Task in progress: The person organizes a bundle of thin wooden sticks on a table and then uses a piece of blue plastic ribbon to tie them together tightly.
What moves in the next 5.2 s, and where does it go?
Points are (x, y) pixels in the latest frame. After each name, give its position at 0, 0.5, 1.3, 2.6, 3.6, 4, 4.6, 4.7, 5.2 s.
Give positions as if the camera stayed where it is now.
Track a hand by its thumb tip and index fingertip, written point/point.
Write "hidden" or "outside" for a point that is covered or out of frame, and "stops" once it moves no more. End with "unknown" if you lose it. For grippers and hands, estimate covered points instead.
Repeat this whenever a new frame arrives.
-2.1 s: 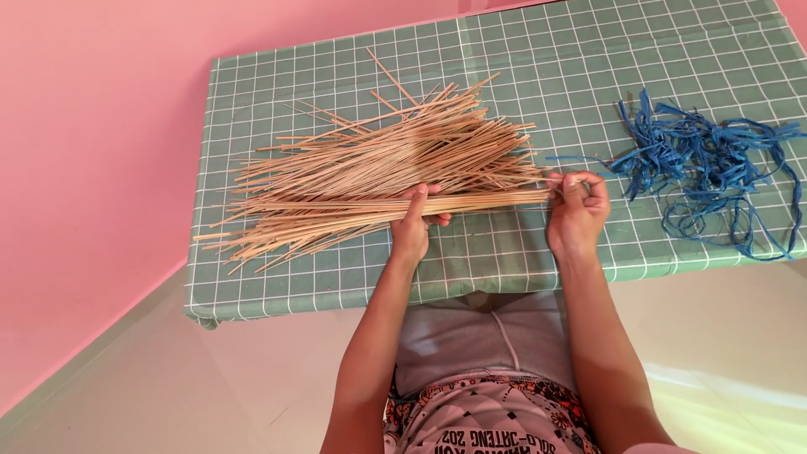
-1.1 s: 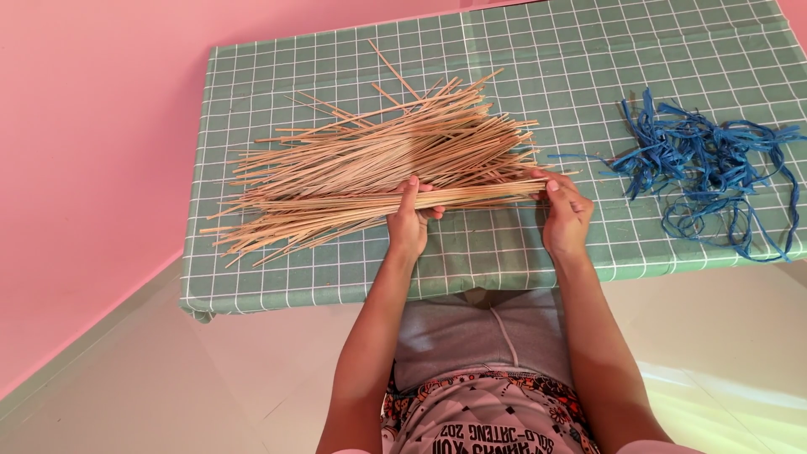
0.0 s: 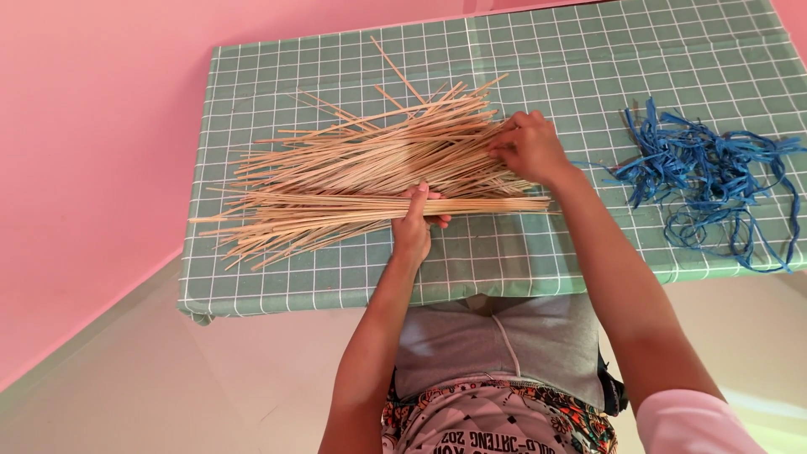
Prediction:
thin wooden stick: hidden (419, 169) (444, 177) (428, 133) (404, 192) hidden hidden hidden hidden
left hand: (422, 186)/(436, 197) (420, 185)/(434, 196) (419, 184)/(433, 196) (424, 186)/(430, 174) (419, 183)/(424, 171) (409, 187)/(423, 191) stops
right hand: (492, 154)/(491, 147) (523, 127)/(528, 117) (562, 155)/(575, 150) (576, 172)/(586, 169) (552, 199)/(559, 194) (549, 195)/(561, 180) (558, 190)/(572, 189) (564, 189)/(570, 187) (541, 203)/(543, 192)

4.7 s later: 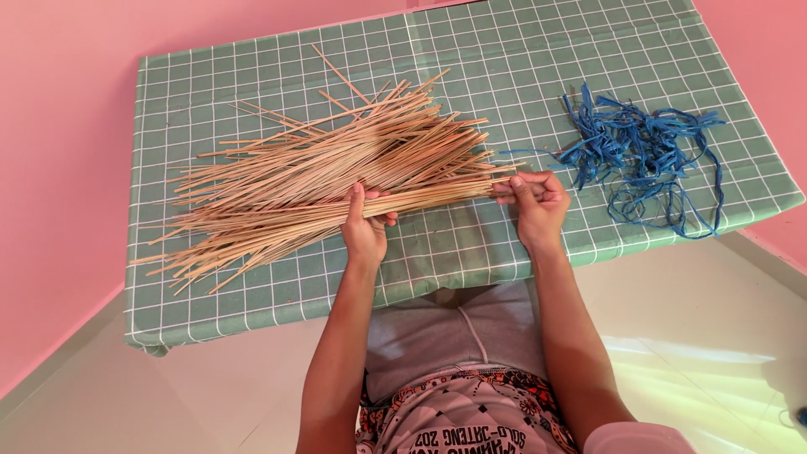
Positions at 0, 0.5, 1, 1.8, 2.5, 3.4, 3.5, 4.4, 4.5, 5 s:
thin wooden stick: hidden hidden hidden hidden (432, 176) (437, 155) (415, 171) hidden hidden hidden
left hand: (355, 187)/(374, 197) (358, 187)/(377, 197) (360, 187)/(381, 198) (362, 189)/(382, 199) (364, 188)/(384, 199) (371, 187)/(386, 178) (376, 188)/(386, 176) (376, 185)/(388, 190) stops
right hand: (514, 177)/(519, 175) (494, 193)/(494, 182) (510, 167)/(504, 159) (494, 176)/(496, 164) (518, 139)/(525, 131) (544, 160)/(552, 163) (536, 165)/(544, 169) (514, 172)/(521, 171) (517, 172)/(526, 165) (521, 175)/(544, 168)

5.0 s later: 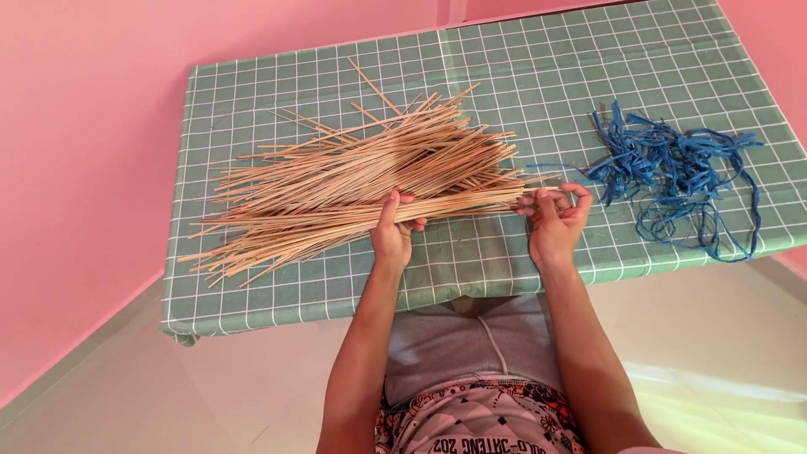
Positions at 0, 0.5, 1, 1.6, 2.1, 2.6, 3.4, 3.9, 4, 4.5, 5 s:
thin wooden stick: hidden hidden hidden hidden hidden hidden hidden hidden hidden (538, 132) (411, 201)
left hand: (393, 194)/(409, 200) (392, 194)/(406, 201) (397, 195)/(410, 199) (394, 194)/(406, 199) (394, 193)/(407, 199) (387, 194)/(399, 203) (385, 194)/(396, 205) (385, 194)/(397, 206) (388, 196)/(401, 208) (391, 196)/(402, 207) (391, 194)/(404, 182)
right hand: (543, 190)/(566, 185) (545, 190)/(574, 186) (545, 190)/(564, 184) (537, 193)/(552, 182) (532, 197)/(535, 185) (518, 208)/(524, 183) (526, 199)/(522, 184) (534, 176)/(536, 178) (551, 167)/(552, 169) (642, 153)/(637, 150) (510, 196)/(505, 194)

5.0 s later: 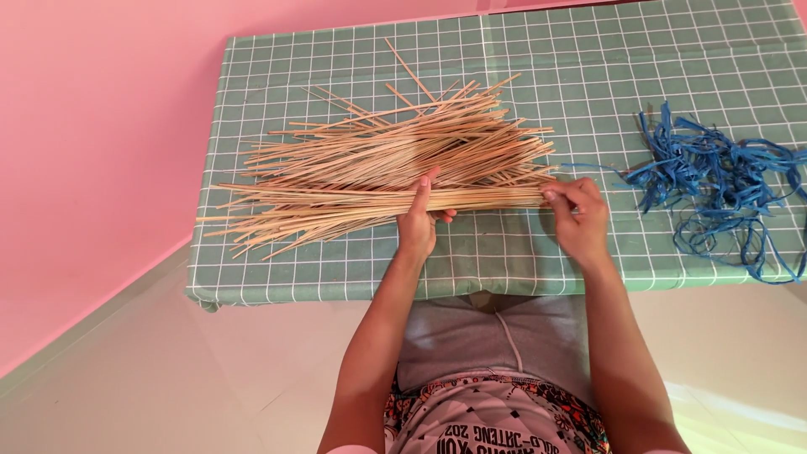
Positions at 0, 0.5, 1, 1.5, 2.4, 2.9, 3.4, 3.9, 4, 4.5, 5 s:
thin wooden stick: hidden hidden hidden hidden hidden (516, 177) (521, 156) (455, 181) (454, 181) (445, 184) hidden
left hand: (423, 178)/(437, 168) (427, 180)/(441, 175) (422, 179)/(437, 185) (419, 179)/(431, 188) (423, 186)/(436, 198) (424, 185)/(436, 197) (429, 182)/(442, 186) (432, 182)/(441, 166) (428, 184)/(438, 169) (431, 184)/(439, 170) (423, 179)/(437, 188)
right hand: (546, 191)/(541, 188) (540, 187)/(536, 181) (566, 201)/(635, 183) (562, 210)/(585, 182) (536, 175)/(538, 166) (622, 148)/(625, 148) (635, 158)/(644, 164) (582, 180)/(589, 182) (581, 181)/(588, 183) (561, 188)/(568, 187) (565, 189)/(588, 189)

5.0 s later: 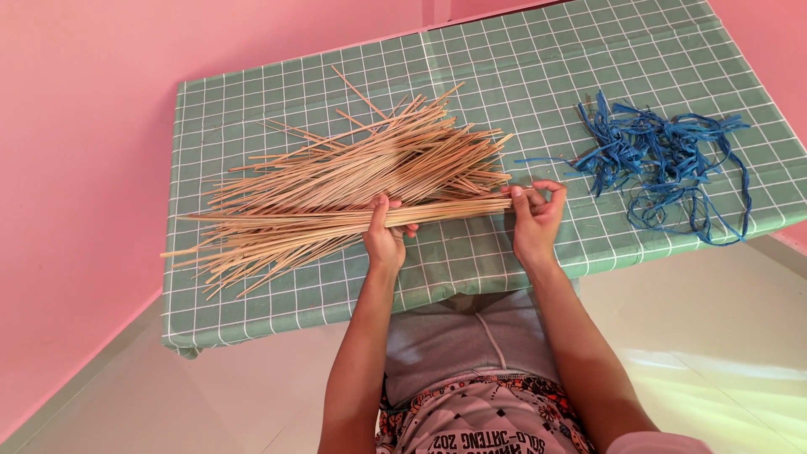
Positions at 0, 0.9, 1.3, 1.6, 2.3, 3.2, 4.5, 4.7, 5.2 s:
left hand: (381, 197)/(396, 203) (378, 198)/(392, 207) (378, 199)/(391, 207) (377, 198)/(389, 207) (379, 199)/(392, 208) (379, 196)/(392, 187) (378, 199)/(390, 201) (376, 199)/(388, 203) (374, 200)/(386, 208)
right hand: (515, 187)/(537, 184) (522, 193)/(519, 195) (520, 194)/(513, 197) (519, 196)/(510, 196) (482, 155)/(474, 147) (492, 159)/(486, 157) (510, 212)/(543, 167) (519, 209)/(580, 177) (522, 210)/(566, 177)

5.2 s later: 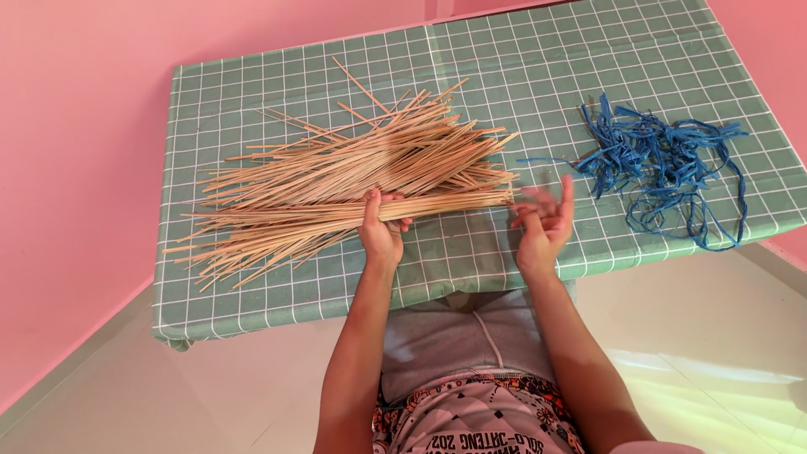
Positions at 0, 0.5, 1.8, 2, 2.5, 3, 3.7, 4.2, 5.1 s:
thin wooden stick: hidden hidden hidden hidden hidden (408, 178) (501, 154) (503, 149) (484, 153)
thin wooden stick: hidden hidden hidden hidden hidden hidden (524, 106) (539, 98) (523, 109)
left hand: (375, 193)/(387, 202) (376, 192)/(388, 201) (376, 193)/(388, 202) (377, 194)/(388, 203) (378, 195)/(386, 204) (382, 196)/(396, 187) (384, 195)/(402, 193) (382, 196)/(400, 193) (379, 196)/(392, 184)
right hand: (524, 209)/(569, 176) (519, 216)/(568, 177) (513, 212)/(535, 181) (525, 196)/(530, 175) (460, 170)/(459, 165) (491, 140)/(484, 142) (585, 115)/(578, 112) (597, 114)/(592, 110) (575, 135)/(570, 129)

